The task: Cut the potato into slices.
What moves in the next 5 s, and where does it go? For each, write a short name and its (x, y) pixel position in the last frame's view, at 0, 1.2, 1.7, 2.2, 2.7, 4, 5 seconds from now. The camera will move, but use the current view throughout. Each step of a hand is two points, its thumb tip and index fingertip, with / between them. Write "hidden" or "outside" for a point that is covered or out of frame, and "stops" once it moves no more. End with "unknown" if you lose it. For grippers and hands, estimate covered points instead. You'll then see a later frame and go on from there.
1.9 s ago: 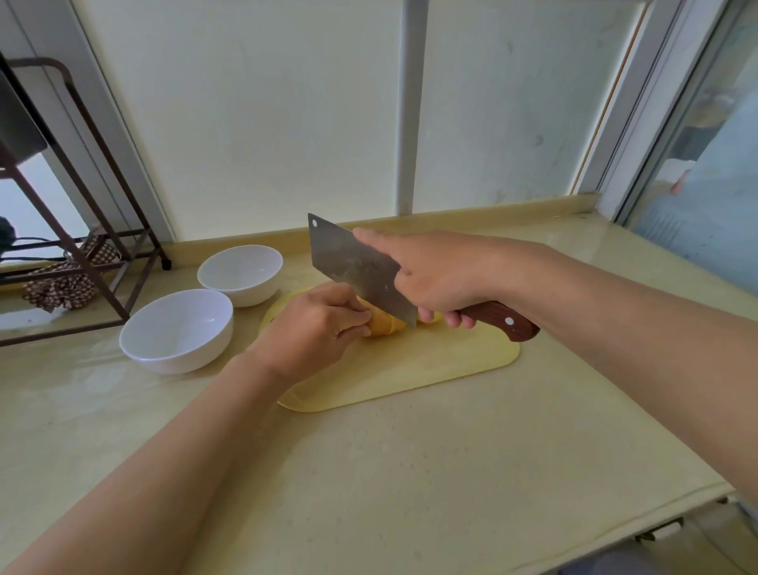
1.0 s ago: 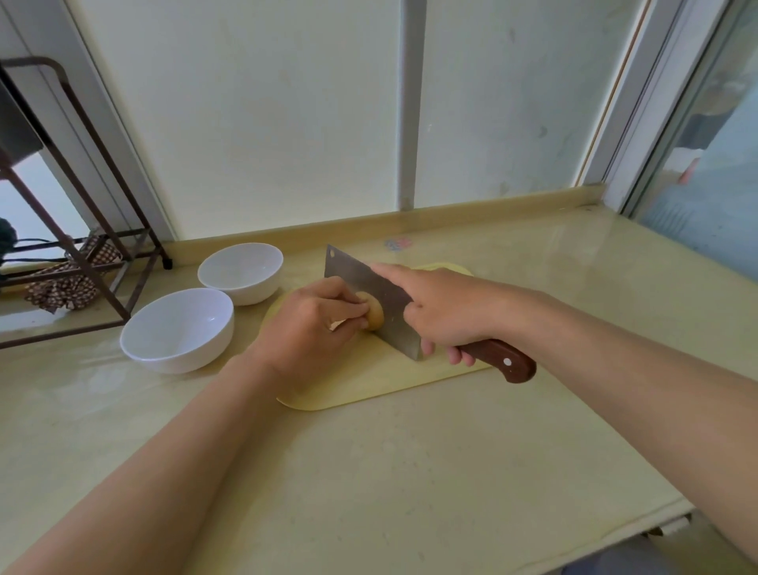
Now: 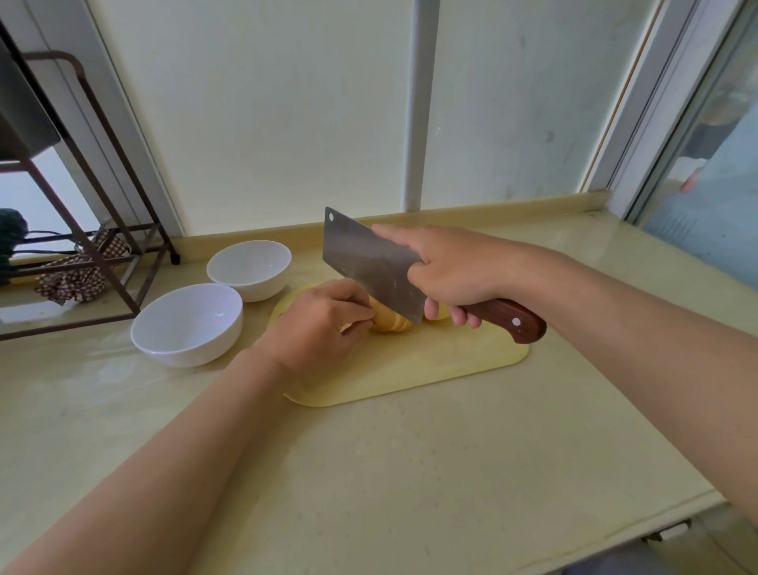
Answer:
cleaver with wooden handle: (405, 277) (405, 283) (399, 285) (388, 287) (378, 308) (425, 262) (561, 252)
left hand: (368, 318)/(374, 320) (361, 318)/(370, 323) (363, 316)/(366, 325) (358, 321)/(362, 322) (354, 321)/(359, 323) (366, 327)/(372, 315) (566, 380)/(556, 374)
right hand: (423, 264)/(372, 213) (424, 270)/(372, 221) (419, 274)/(367, 222) (407, 277)/(358, 225) (393, 300)/(350, 255) (451, 253)/(408, 196) (594, 247)/(560, 191)

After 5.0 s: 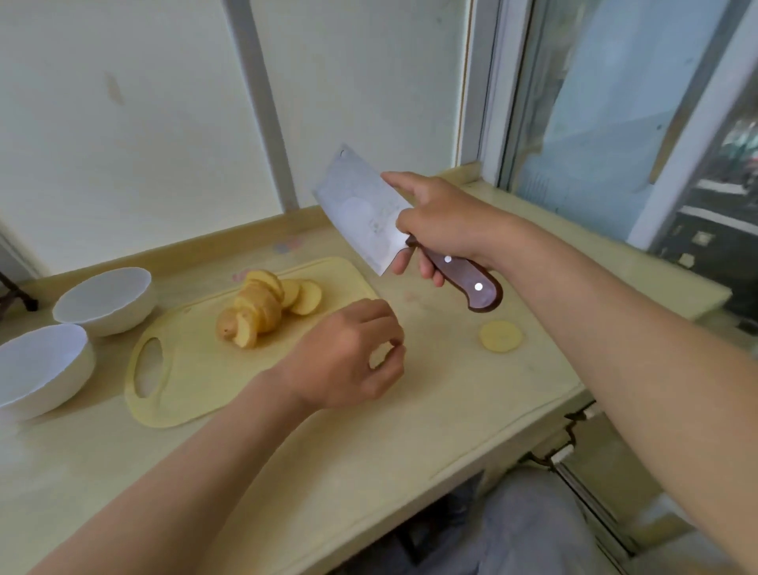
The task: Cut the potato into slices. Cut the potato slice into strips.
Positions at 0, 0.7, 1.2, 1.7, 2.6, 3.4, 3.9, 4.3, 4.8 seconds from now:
cleaver with wooden handle: (391, 230) (485, 228) (487, 219) (375, 243) (322, 273) (340, 253) (376, 241) (363, 257) (341, 271)
potato, cut into a stack of slices: (253, 309) (253, 309) (253, 309) (253, 309) (253, 309) (253, 309) (253, 309) (253, 309) (271, 298)
round potato slice: (501, 337) (521, 334) (498, 331) (310, 292) (227, 340) (222, 347) (222, 347) hidden hidden
left hand: (401, 347)/(395, 343) (511, 343)/(498, 328) (497, 331)/(497, 302) (303, 281)/(303, 279) (235, 324)/(219, 299) (248, 292)/(246, 287) (358, 302)/(349, 312) (313, 286)/(297, 276) (314, 321)/(265, 258)
right hand: (411, 222)/(381, 174) (512, 225)/(483, 173) (508, 216)/(485, 164) (390, 242)/(360, 197) (331, 268)/(305, 229) (352, 253)/(325, 207) (392, 240)/(369, 187) (383, 252)/(352, 204) (359, 266)/(331, 219)

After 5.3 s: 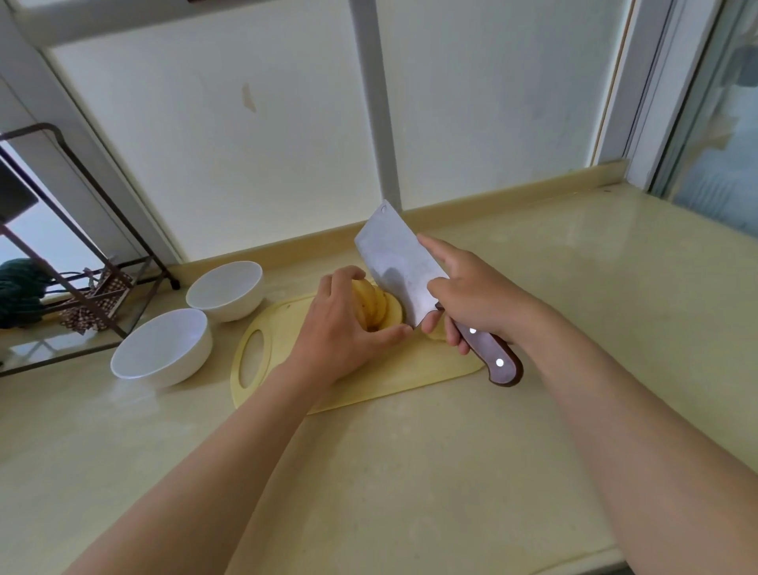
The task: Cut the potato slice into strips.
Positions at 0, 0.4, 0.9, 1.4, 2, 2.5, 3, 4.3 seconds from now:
cleaver with wooden handle: (422, 288) (416, 298) (413, 303) (403, 312) (367, 316) (383, 314) (418, 282) (446, 274)
potato, cut into a stack of slices: (365, 306) (363, 310) (354, 314) (334, 318) (306, 323) (300, 320) (313, 311) (294, 322)
left hand: (409, 330)/(362, 272) (390, 333)/(362, 281) (376, 334)/(375, 292) (356, 328)/(353, 300) (331, 327)/(318, 303) (328, 323)/(308, 302) (331, 308)/(314, 304) (395, 312)/(404, 289)
right hand: (444, 286)/(416, 231) (437, 293)/(407, 241) (434, 298)/(398, 246) (424, 306)/(388, 256) (385, 312)/(350, 262) (403, 309)/(366, 260) (433, 279)/(407, 225) (468, 272)/(441, 213)

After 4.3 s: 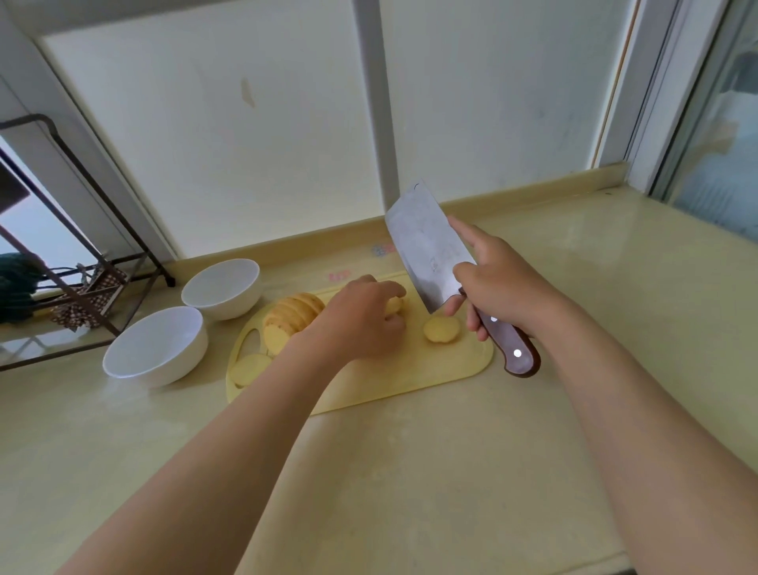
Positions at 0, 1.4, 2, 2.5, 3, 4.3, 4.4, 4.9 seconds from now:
cleaver with wooden handle: (447, 275) (422, 295) (417, 305) (422, 303) (446, 292) (460, 280) stops
potato slice, cut into strips: (392, 306) (390, 314) (390, 314) (390, 314) (390, 314) (399, 306) (399, 303) (408, 318)
left hand: (394, 313)/(404, 290) (280, 278)/(285, 279) (248, 337)/(248, 329) (252, 341)/(258, 335) (356, 328)/(366, 310) (400, 302)/(397, 287) (401, 305)/(399, 290) (400, 330)/(405, 326)
right hand: (469, 273)/(442, 213) (443, 291)/(409, 239) (436, 302)/(398, 252) (441, 298)/(402, 252) (468, 288)/(434, 235) (480, 278)/(455, 220) stops

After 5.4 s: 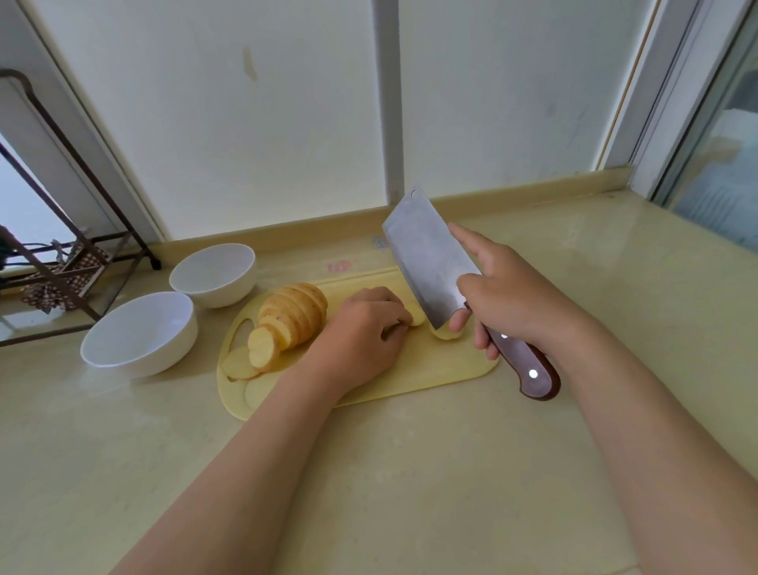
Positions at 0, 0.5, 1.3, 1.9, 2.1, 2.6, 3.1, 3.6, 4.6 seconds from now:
cleaver with wooden handle: (450, 286) (436, 292) (443, 304) (438, 307) (429, 308) (440, 319) (421, 307) (435, 309) (461, 272)
potato slice, cut into strips: (415, 315) (421, 317) (420, 320) (413, 319) (404, 320) (405, 322) (403, 319) (400, 317) (395, 312)
left hand: (400, 325)/(411, 321) (406, 318)/(418, 319) (408, 313)/(416, 318) (399, 319)/(406, 322) (390, 318)/(397, 323) (385, 319)/(401, 318) (382, 319)/(393, 325) (386, 319)/(394, 325) (355, 276)/(362, 257)
right hand: (472, 283)/(446, 216) (458, 291)/(415, 222) (465, 295)/(419, 233) (461, 298)/(417, 235) (450, 299)/(407, 234) (459, 309)/(412, 246) (445, 313)/(407, 248) (464, 299)/(411, 240) (469, 267)/(444, 228)

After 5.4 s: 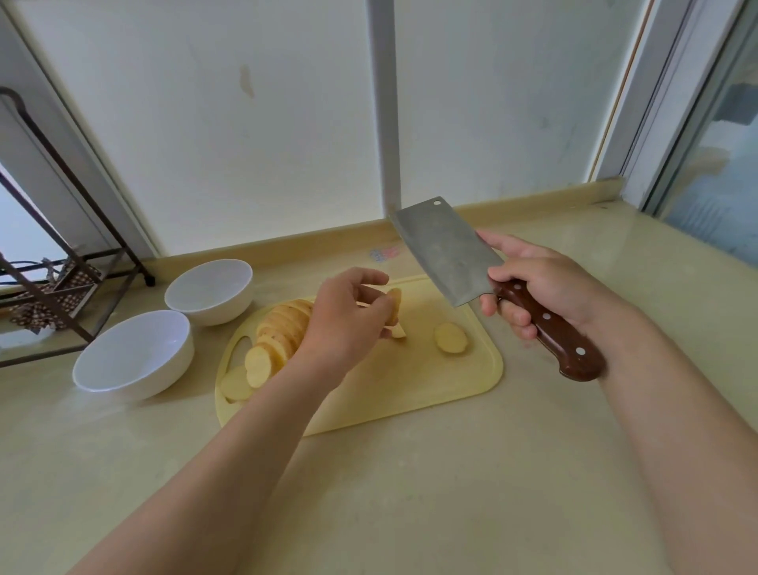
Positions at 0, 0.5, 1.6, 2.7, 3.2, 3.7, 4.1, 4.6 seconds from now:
cleaver with wooden handle: (480, 279) (476, 282) (480, 283) (474, 298) (477, 296) (460, 303) (466, 296) (473, 295)
round potato end slice: (451, 338) (451, 338) (451, 338) (444, 337) (436, 342) stops
potato slice, cut into strips: (394, 311) (404, 325) (425, 334) (426, 331) (422, 326) (421, 324) (407, 332) hidden
left hand: (387, 296)/(385, 281) (396, 307)/(403, 301) (421, 340)/(424, 325) (423, 332)/(422, 333) (410, 332)/(422, 323) (413, 330)/(419, 325) (418, 328)/(424, 320) (439, 359)/(441, 347)
right hand: (489, 273)/(470, 231) (486, 278)/(466, 232) (491, 283)/(472, 233) (496, 296)/(464, 236) (497, 296)/(464, 237) (478, 303)/(447, 240) (484, 297)/(455, 233) (490, 297)/(461, 232)

